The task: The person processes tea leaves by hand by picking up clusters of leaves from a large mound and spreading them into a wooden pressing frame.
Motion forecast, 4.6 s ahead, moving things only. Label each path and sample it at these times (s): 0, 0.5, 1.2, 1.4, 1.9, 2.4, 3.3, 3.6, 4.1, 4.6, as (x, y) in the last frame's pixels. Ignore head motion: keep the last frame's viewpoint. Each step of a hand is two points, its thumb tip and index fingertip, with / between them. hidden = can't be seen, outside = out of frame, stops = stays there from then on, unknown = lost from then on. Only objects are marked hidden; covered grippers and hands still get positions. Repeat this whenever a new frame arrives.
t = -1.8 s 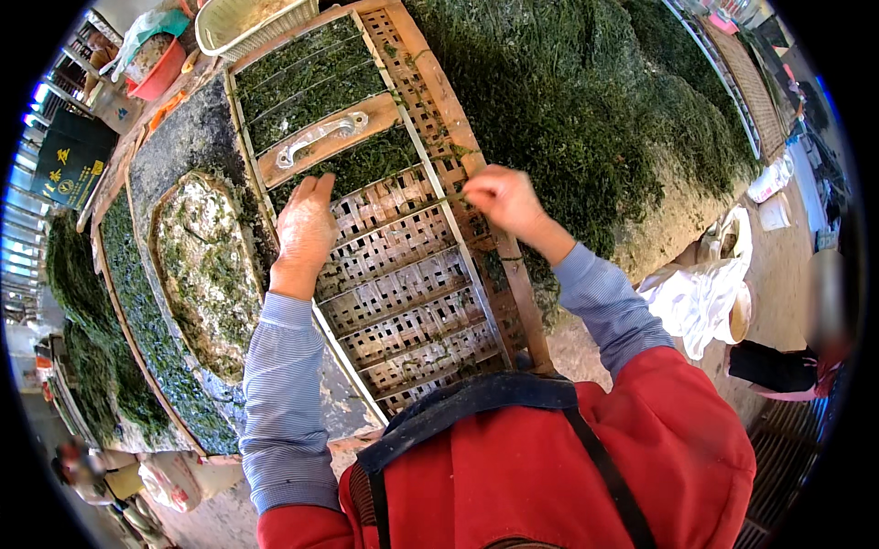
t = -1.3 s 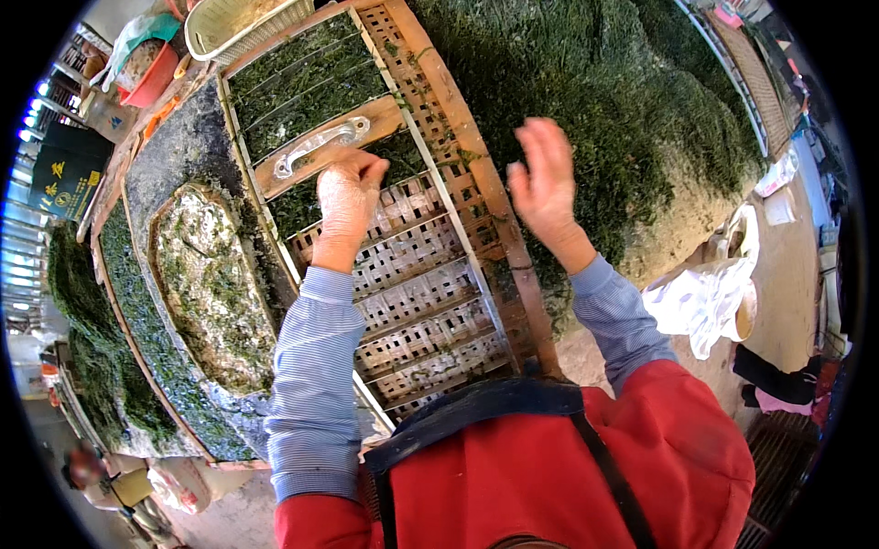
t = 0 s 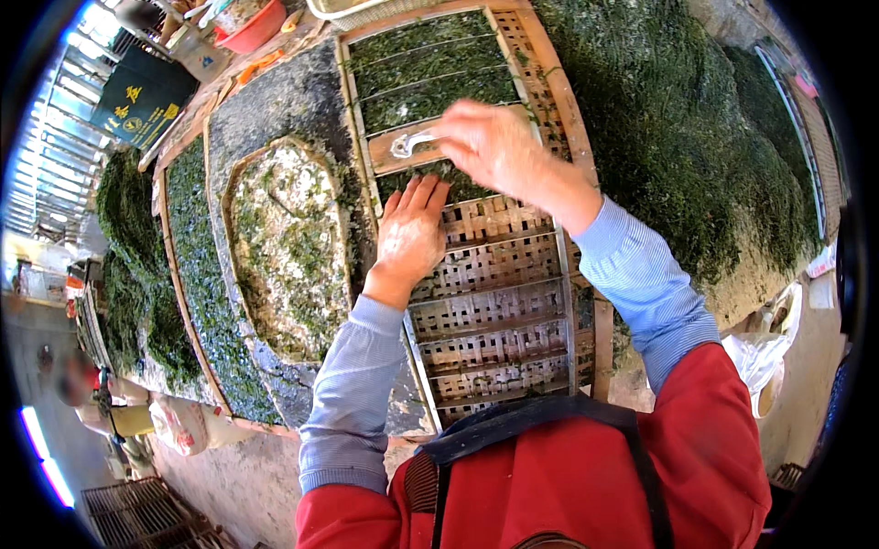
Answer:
wooden press block with metal handle: (423, 143) (460, 175) (503, 182) stops
bunch of green leaves: hidden hidden hidden (628, 195) (695, 215) (715, 186) (654, 138) (687, 168) (698, 228) (726, 104)
left hand: (432, 222)/(442, 182) (437, 192)/(426, 142) (430, 184)/(420, 136) (435, 182)/(417, 137) (506, 199)/(468, 108) (702, 163)/(708, 188) (642, 62)/(646, 87) (648, 93)/(654, 111) (691, 177)/(696, 185) (724, 31)/(727, 70)
right hand: (440, 151)/(438, 137) (458, 189)/(456, 162) (652, 186)/(681, 174) (598, 213)/(609, 181) (685, 232)/(698, 200) (729, 167)/(724, 136) (672, 224)/(673, 200) (732, 207)/(735, 171) (719, 220)/(720, 180) (636, 244)/(640, 215)

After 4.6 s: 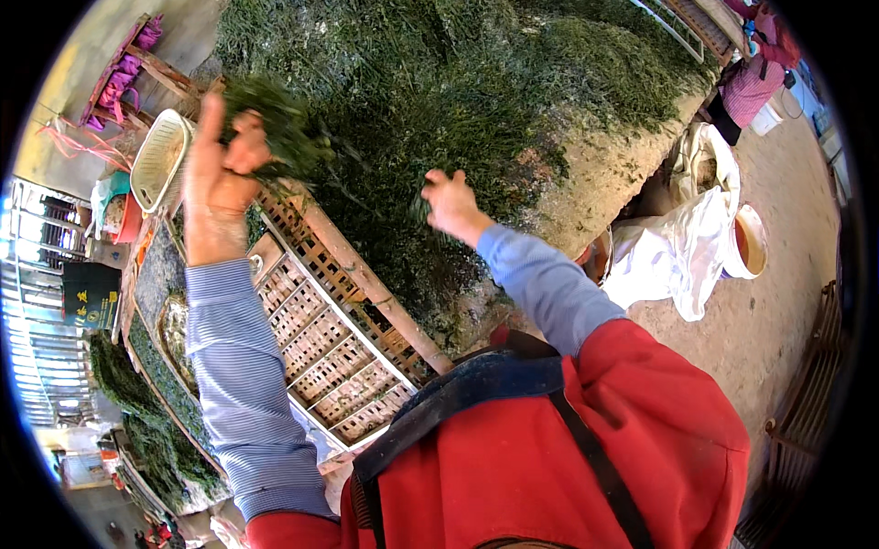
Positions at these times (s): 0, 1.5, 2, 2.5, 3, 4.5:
bunch of green leaves: (275, 126) (365, 200) (407, 225) (303, 252) (297, 267) (291, 276)
left hand: (220, 96)/(239, 119) (333, 140)/(342, 146) (402, 224)/(406, 218) (297, 266)/(299, 258) (261, 307)/(256, 288) (262, 325)/(249, 311)
right hand: (434, 224)/(427, 197) (410, 233)/(407, 225) (422, 145)/(411, 163) (310, 181)/(317, 189) (342, 170)/(362, 163) (414, 258)/(409, 247)

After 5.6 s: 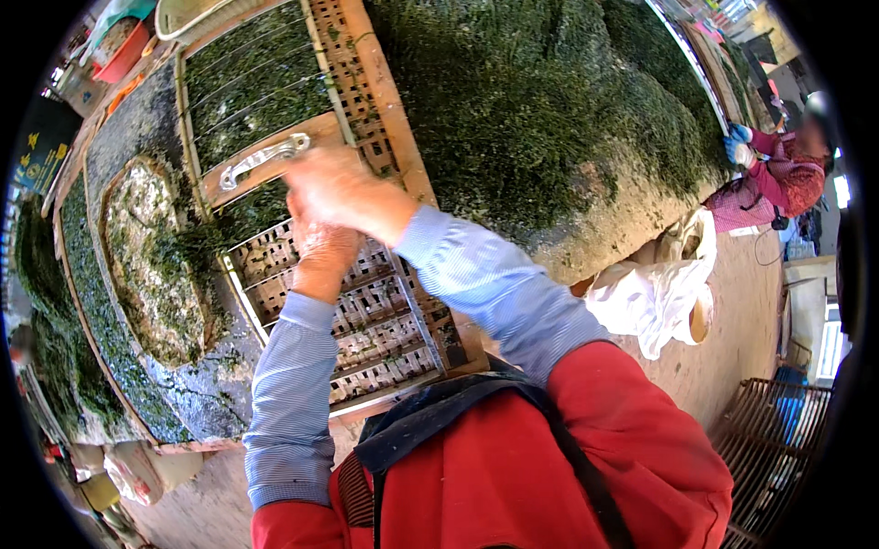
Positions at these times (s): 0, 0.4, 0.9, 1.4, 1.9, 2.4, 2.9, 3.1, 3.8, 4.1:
left hand: (355, 207)/(346, 179) (319, 186)/(318, 171) (285, 198)/(284, 192) (207, 257)/(191, 213) (214, 219)/(220, 204) (232, 226)/(232, 215) (262, 236)/(254, 213) (262, 236)/(251, 212) (230, 256)/(225, 251) (288, 187)/(287, 177)
right hand: (310, 188)/(306, 176) (450, 207)/(439, 186) (374, 146)/(370, 134) (266, 239)/(247, 222) (252, 260)/(244, 234) (261, 253)/(252, 231) (314, 216)/(309, 201) (342, 191)/(350, 182) (408, 163)/(403, 161) (330, 155)/(318, 143)

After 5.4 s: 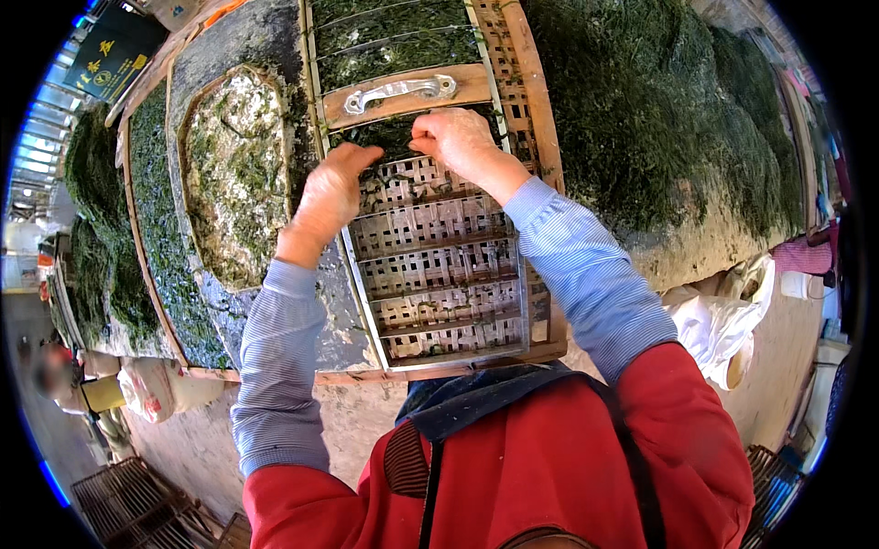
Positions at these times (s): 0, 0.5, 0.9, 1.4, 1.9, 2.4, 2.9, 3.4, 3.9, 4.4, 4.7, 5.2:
wooden press block with metal handle: (405, 95) (405, 95) (405, 95) (405, 95) (382, 99) (426, 136) (415, 138) stops
bunch of green leaves: hidden hidden hidden hidden hidden hidden hidden (610, 129) (709, 54) (641, 136) (670, 49) (652, 88)
left hand: (352, 178)/(377, 151) (383, 149)/(371, 148) (363, 143)/(377, 129) (410, 146)/(399, 138) (356, 153)/(358, 148) (396, 138)/(378, 97) (387, 138)/(365, 100) (378, 131)/(362, 99) outside (643, 100)/(635, 105) outside/(661, 3) (629, 42)/(636, 52)
right hand: (413, 146)/(419, 138) (502, 137)/(500, 125) (526, 189)/(523, 153) (471, 119)/(466, 116) (401, 99)/(403, 84) (407, 147)/(403, 128) (586, 122)/(620, 86) (612, 148)/(615, 127) (711, 54)/(723, 31) (654, 124)/(667, 110) (601, 199)/(611, 166) (693, 114)/(686, 87)

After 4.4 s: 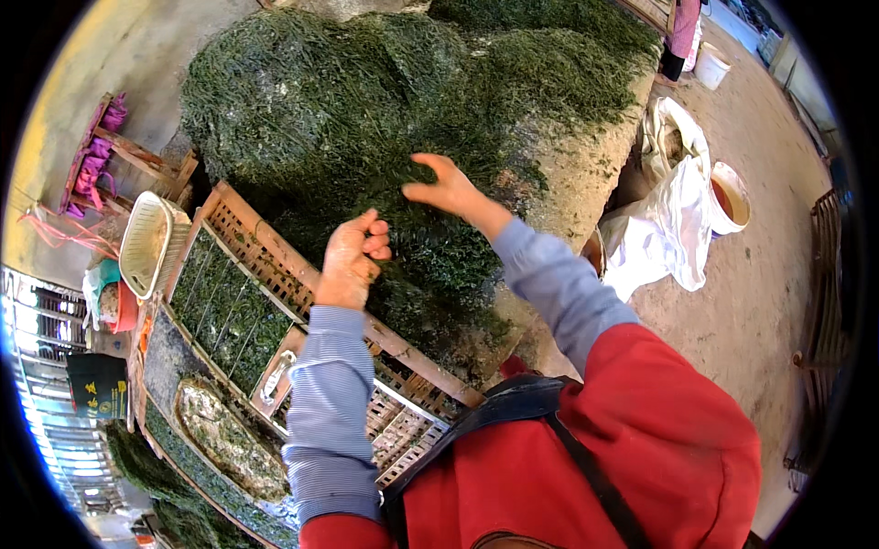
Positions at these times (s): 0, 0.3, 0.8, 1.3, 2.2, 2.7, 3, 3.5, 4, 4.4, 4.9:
bunch of green leaves: (396, 231) (314, 179) (363, 191) (394, 261) (362, 273) (388, 299) (395, 308) (403, 321) (323, 358) (321, 373) (311, 381)
left hand: (371, 204)/(368, 217) (259, 152)/(266, 170) (324, 173)/(340, 167) (354, 221)/(364, 228) (326, 240)/(341, 261) (371, 269)/(385, 272) (372, 270)/(376, 279) (395, 329)/(399, 325) (304, 382)/(298, 375) (306, 390)/(298, 387) (266, 432)/(258, 413)
right hand: (410, 195)/(418, 159) (450, 271)/(435, 240) (389, 185)/(384, 151) (436, 217)/(445, 199) (383, 273)/(384, 273) (403, 245)/(404, 246) (438, 321)/(439, 313) (399, 272)/(388, 293) (341, 268)/(340, 268) (316, 357)/(316, 353) (309, 389)/(311, 376)

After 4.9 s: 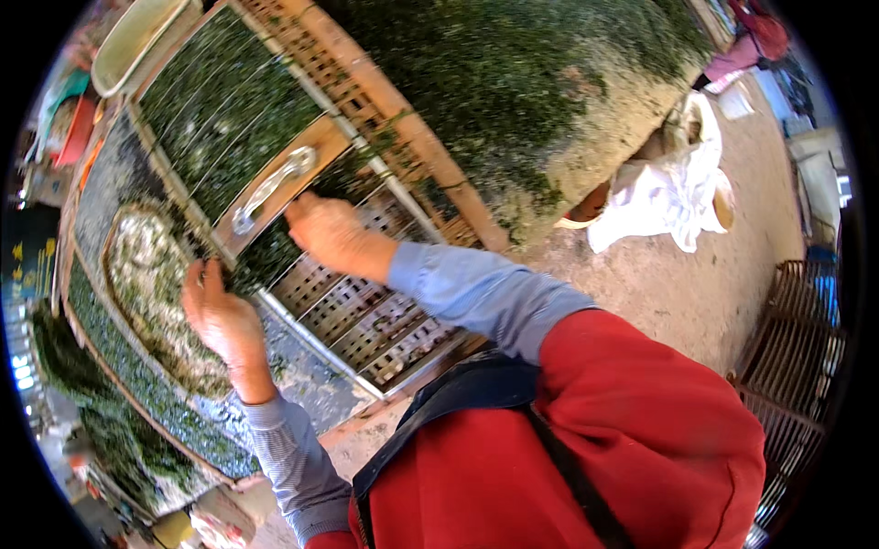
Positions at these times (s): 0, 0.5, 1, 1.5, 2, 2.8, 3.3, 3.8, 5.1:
small tuft of green leaves: hidden hidden (448, 102) (328, 170) hidden hidden hidden hidden hidden
left hand: (226, 289)/(220, 258) (292, 262)/(279, 244) (294, 261)/(278, 243) (295, 256)/(278, 237) (365, 212)/(359, 177) (367, 220)/(363, 177) (309, 251)/(280, 244) (255, 297)/(230, 270) (217, 325)/(207, 316)
right hand: (298, 231)/(304, 215) (503, 188)/(519, 141) (441, 113)/(436, 99) (359, 173)/(341, 165) (385, 154)/(379, 146) (436, 147)/(415, 134) (354, 151)/(346, 145) (310, 251)/(291, 238) (346, 220)/(336, 190)

